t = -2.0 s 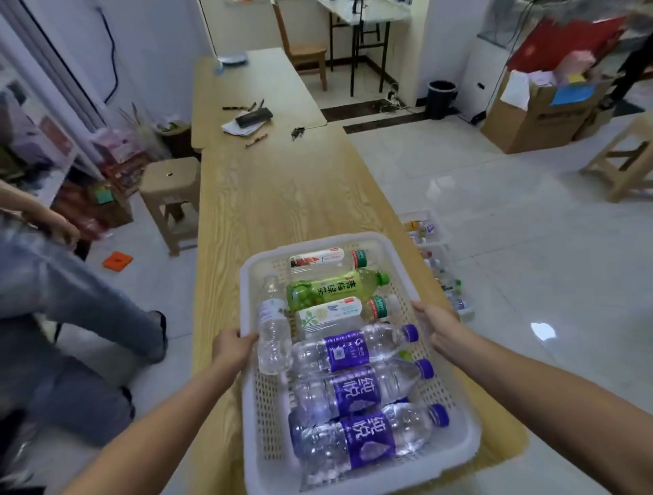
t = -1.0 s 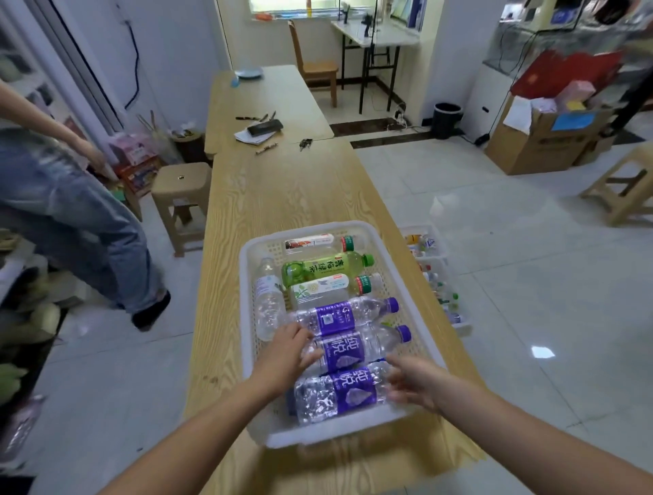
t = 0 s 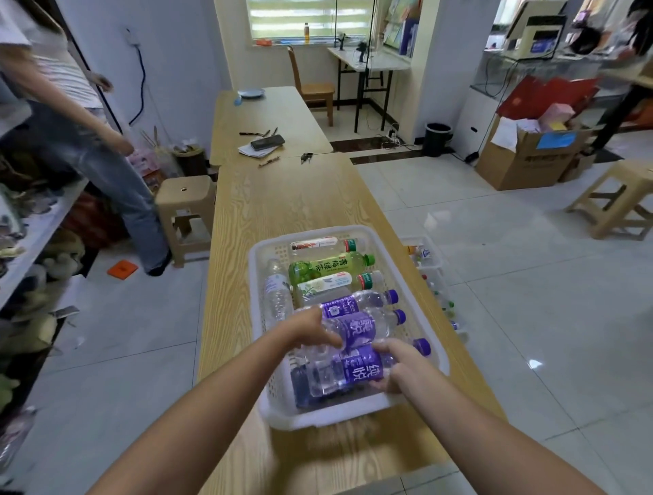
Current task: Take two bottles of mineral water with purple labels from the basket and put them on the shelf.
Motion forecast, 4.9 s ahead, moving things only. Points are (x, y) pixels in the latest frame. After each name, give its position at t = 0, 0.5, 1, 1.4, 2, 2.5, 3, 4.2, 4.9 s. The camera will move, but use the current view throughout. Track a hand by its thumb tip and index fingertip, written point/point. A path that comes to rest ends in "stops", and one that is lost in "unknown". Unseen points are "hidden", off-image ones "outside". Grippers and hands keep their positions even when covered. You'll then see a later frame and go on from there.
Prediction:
purple-label water bottle: (364, 365) (372, 280) (533, 277) outside hidden hidden hidden hidden hidden
purple-label water bottle: (354, 330) (305, 293) (431, 254) outside hidden hidden hidden hidden hidden
left hand: (343, 345)/(331, 319) (309, 312)/(310, 312) (427, 316)/(418, 290) (646, 447)/(647, 406) unknown
right hand: (363, 350)/(368, 353) (373, 267)/(380, 259) (518, 248)/(515, 248) outside unknown

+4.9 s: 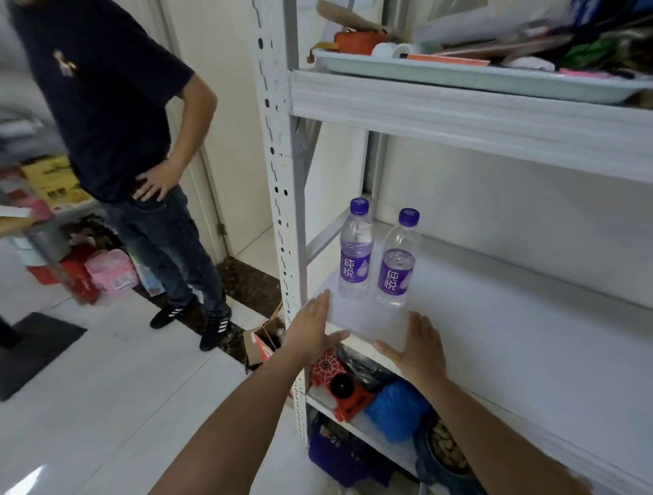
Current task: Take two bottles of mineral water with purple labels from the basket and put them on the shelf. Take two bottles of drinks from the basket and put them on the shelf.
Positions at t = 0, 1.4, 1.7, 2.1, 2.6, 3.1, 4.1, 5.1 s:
purple-label water bottle: hidden hidden hidden hidden hidden hidden (430, 411) (502, 323)
white floral-label tea bottle: hidden hidden hidden hidden hidden hidden (333, 391) (445, 308)

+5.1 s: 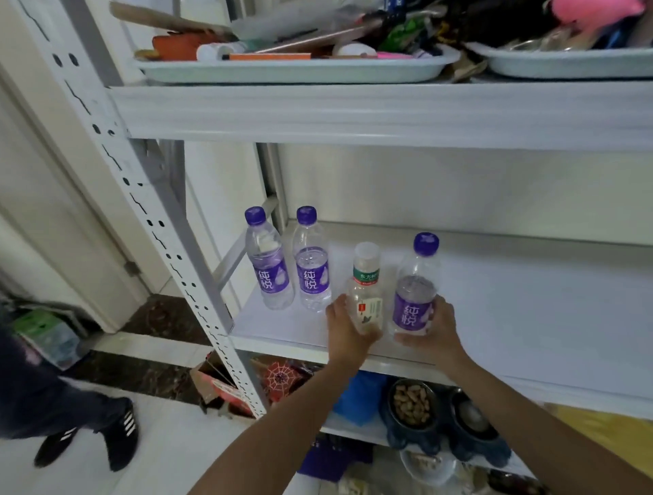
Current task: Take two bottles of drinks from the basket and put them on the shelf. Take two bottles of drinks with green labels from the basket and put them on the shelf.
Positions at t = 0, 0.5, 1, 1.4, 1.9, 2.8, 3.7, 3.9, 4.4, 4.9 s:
purple-label water bottle: (415, 289) (403, 277) (398, 269) (392, 269) stops
white floral-label tea bottle: (365, 291) (355, 276) stops
left hand: (381, 332)/(353, 298) (361, 309)/(347, 292) (363, 304)/(349, 289) (348, 331)/(316, 308) outside unknown
right hand: (388, 342)/(411, 310) (385, 318)/(402, 294) (384, 314)/(398, 289) (405, 347)/(425, 318) outside unknown

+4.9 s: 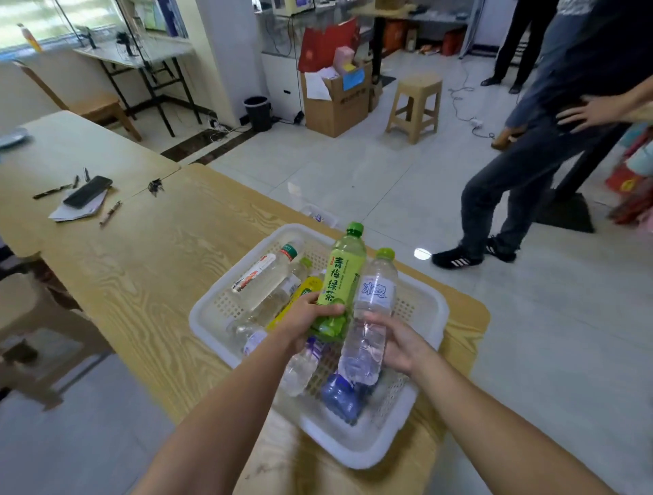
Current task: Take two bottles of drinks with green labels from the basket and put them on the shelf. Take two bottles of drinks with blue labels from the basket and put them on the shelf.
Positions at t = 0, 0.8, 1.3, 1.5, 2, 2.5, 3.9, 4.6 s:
green tea bottle: (340, 283) outside hidden hidden hidden hidden hidden hidden
clear water bottle with lime cap: (369, 317) outside hidden hidden hidden hidden hidden hidden
left hand: (344, 314)/(342, 303) outside unknown
right hand: (357, 321)/(352, 309) outside unknown

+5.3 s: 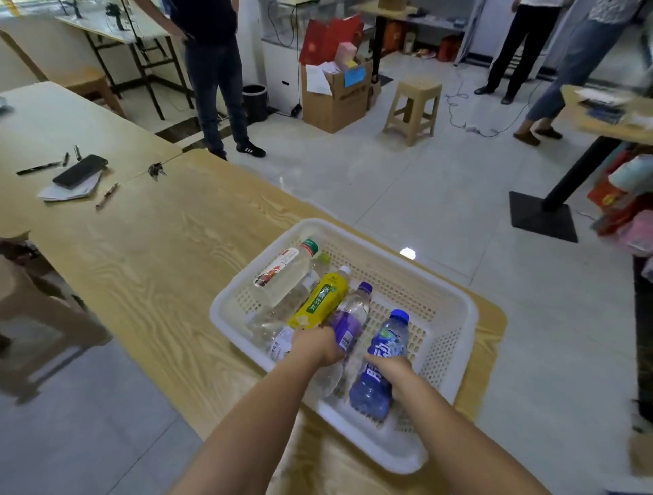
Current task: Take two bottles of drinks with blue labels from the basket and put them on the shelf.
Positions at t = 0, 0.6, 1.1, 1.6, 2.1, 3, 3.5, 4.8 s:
purple-label water bottle: (346, 327) (357, 326) (370, 341) (368, 335) (368, 336) (425, 296) outside hidden
blue Mizone drink bottle: (381, 364) (391, 358) (396, 365) (396, 355) (397, 357) (463, 319) outside hidden
left hand: (342, 350)/(328, 342) (364, 357)/(337, 330) (362, 357)/(361, 351) (370, 364)/(365, 354) (371, 367)/(365, 357) (437, 339)/(421, 306) outside unknown
right hand: (356, 357)/(380, 363) (373, 354)/(382, 357) (371, 360)/(398, 363) (377, 357)/(387, 358) (376, 361)/(392, 361) (442, 345)/(444, 329) outside unknown

